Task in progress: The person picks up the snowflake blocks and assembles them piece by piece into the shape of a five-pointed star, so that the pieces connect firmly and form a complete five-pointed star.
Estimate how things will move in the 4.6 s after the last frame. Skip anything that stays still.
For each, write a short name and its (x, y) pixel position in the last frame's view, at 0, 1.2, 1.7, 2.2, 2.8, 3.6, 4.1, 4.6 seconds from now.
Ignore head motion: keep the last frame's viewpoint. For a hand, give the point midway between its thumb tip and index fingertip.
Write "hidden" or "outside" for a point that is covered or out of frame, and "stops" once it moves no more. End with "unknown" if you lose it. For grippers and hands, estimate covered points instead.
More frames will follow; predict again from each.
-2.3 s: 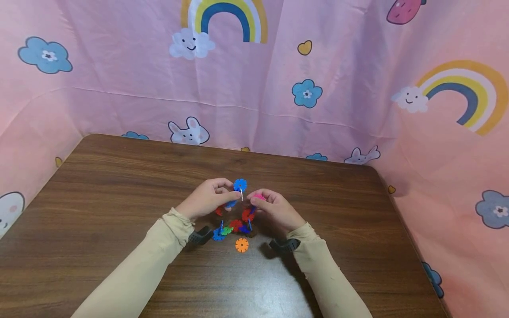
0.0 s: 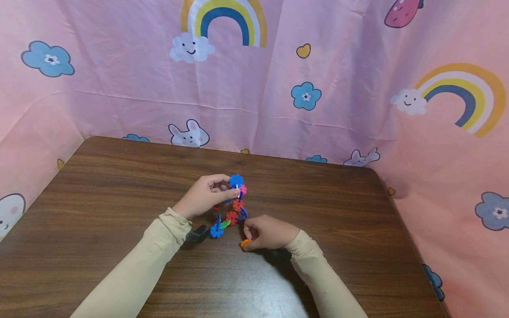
multicolored snowflake block assembly: (230, 208) (237, 208) (238, 208) (240, 208) stops
orange snowflake block: (246, 244) (254, 192) stops
left hand: (230, 190) (232, 184) (233, 181) (235, 181) (235, 183) stops
right hand: (239, 245) (245, 191) stops

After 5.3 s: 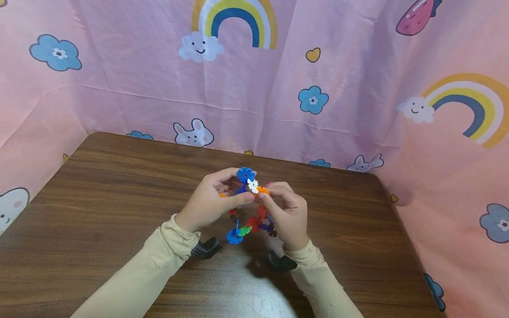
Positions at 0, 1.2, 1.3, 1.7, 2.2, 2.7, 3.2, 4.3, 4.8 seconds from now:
orange snowflake block: (262, 191) (257, 197) (256, 197) (255, 198) (251, 200) (249, 191) (249, 189) (251, 194) (252, 194)
left hand: (246, 187) (242, 190) (242, 190) (242, 196) (237, 198) (235, 192) (234, 189) (235, 195) (236, 195)
right hand: (251, 195) (254, 183) (251, 186) (247, 192) (245, 197) (253, 188) (258, 183) (261, 186) (261, 187)

